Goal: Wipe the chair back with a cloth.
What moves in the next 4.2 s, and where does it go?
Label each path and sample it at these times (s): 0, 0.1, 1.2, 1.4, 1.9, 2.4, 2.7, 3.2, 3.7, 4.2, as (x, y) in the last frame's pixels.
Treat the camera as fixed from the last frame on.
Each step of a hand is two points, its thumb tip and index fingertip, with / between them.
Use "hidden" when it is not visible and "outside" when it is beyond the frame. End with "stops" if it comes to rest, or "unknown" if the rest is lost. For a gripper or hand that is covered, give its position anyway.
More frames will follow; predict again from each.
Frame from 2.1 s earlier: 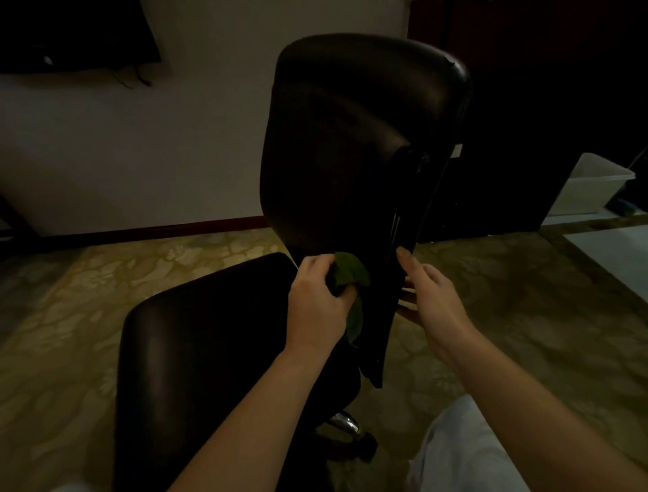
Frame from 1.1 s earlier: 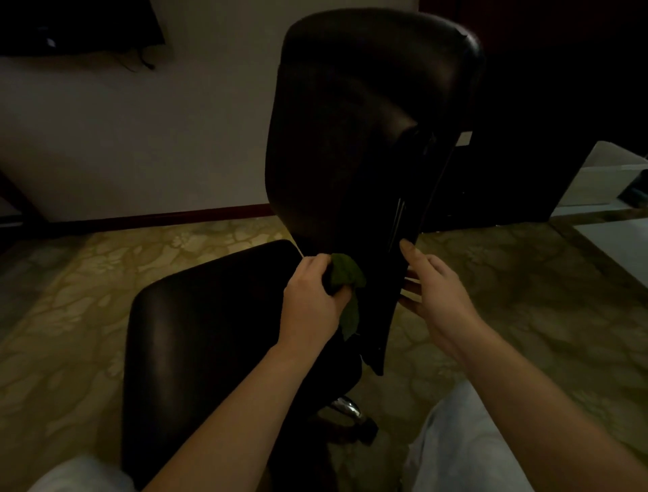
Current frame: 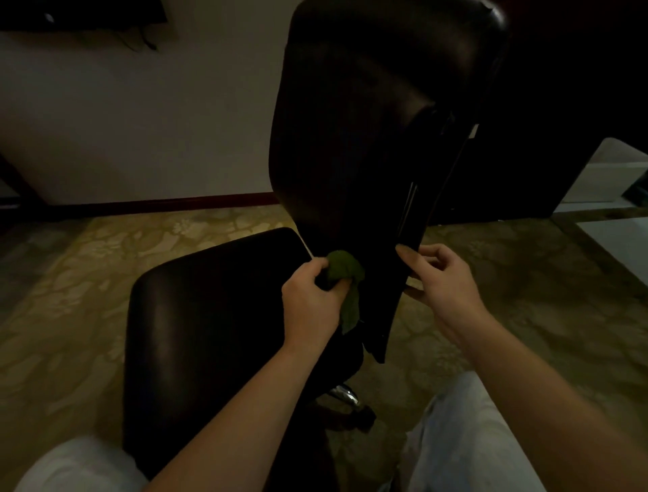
green cleaning cloth: (346, 275) (350, 257) (355, 253) (348, 270) (343, 279) (336, 308) (326, 300) (335, 300) (333, 309) (339, 336)
left hand: (349, 275)/(345, 266) (353, 257)/(347, 244) (356, 257)/(347, 237) (351, 274)/(342, 254) (343, 283)/(337, 264) (338, 310)/(335, 292) (330, 302)/(324, 282) (340, 302)/(335, 283) (339, 310)/(332, 295) (344, 340)/(337, 317)
right hand: (401, 252)/(404, 252) (399, 254)/(404, 253) (401, 262)/(402, 260) (401, 262)/(402, 261) (398, 267)/(400, 266) (397, 272)/(400, 271) (392, 281)/(397, 275) (393, 285)/(397, 282) stops

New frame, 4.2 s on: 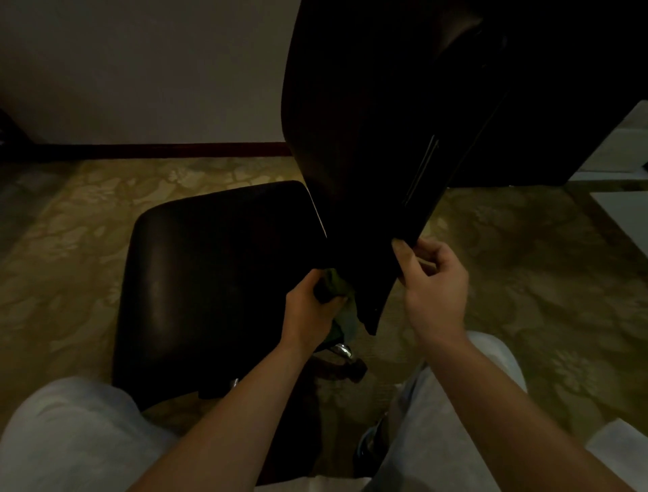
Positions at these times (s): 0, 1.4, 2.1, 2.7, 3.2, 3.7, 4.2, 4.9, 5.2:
green cleaning cloth: (339, 291) (342, 291) (327, 288) (376, 114) (434, 105) (399, 157) (423, 134) (381, 184) (410, 144)
left hand: (344, 295)/(338, 272) (344, 287)/(336, 271) (326, 291)/(322, 273) (361, 117)/(355, 82) (445, 136)/(444, 110) (418, 193)/(412, 182) (398, 136)/(411, 93) (395, 209)/(400, 187) (387, 168)/(396, 139)
right hand: (402, 242)/(405, 239) (400, 244)/(403, 242) (399, 240)/(400, 235) (531, 105)/(473, 101) (531, 103)/(472, 100) (518, 109)/(475, 97) (506, 124)/(465, 108) (502, 131)/(473, 106) (484, 160)/(447, 141)

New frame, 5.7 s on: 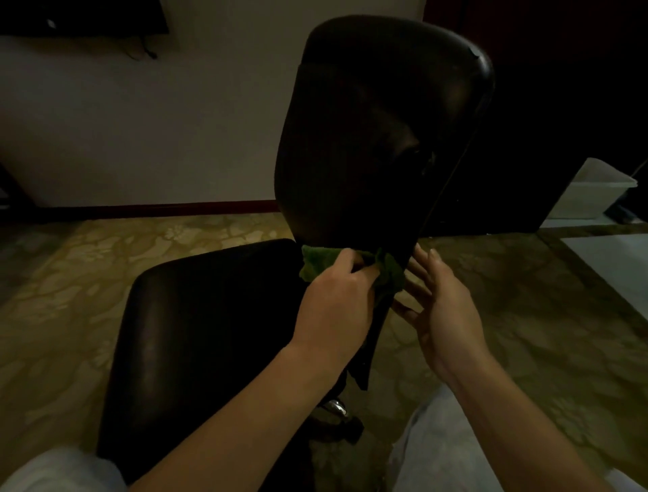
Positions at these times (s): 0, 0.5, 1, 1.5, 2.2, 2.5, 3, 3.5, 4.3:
green cleaning cloth: (364, 264) (373, 254) (336, 307) (370, 249) (351, 286) (353, 301) (338, 327) (346, 314) (345, 329)
left hand: (376, 279)/(384, 264) (382, 272)/(385, 256) (344, 327)/(349, 310) (374, 271)/(374, 257) (346, 304)/(347, 284) (368, 315)/(368, 301) (338, 344)/(339, 328) (363, 327)/(363, 314) (342, 347)/(344, 329)
right hand: (430, 251)/(405, 236) (432, 253)/(405, 238) (427, 255)/(402, 239) (423, 266)/(396, 254) (397, 282)/(389, 268) (394, 282)/(389, 269) (390, 298)/(383, 290) (389, 299)/(382, 298) (380, 313)/(377, 308)

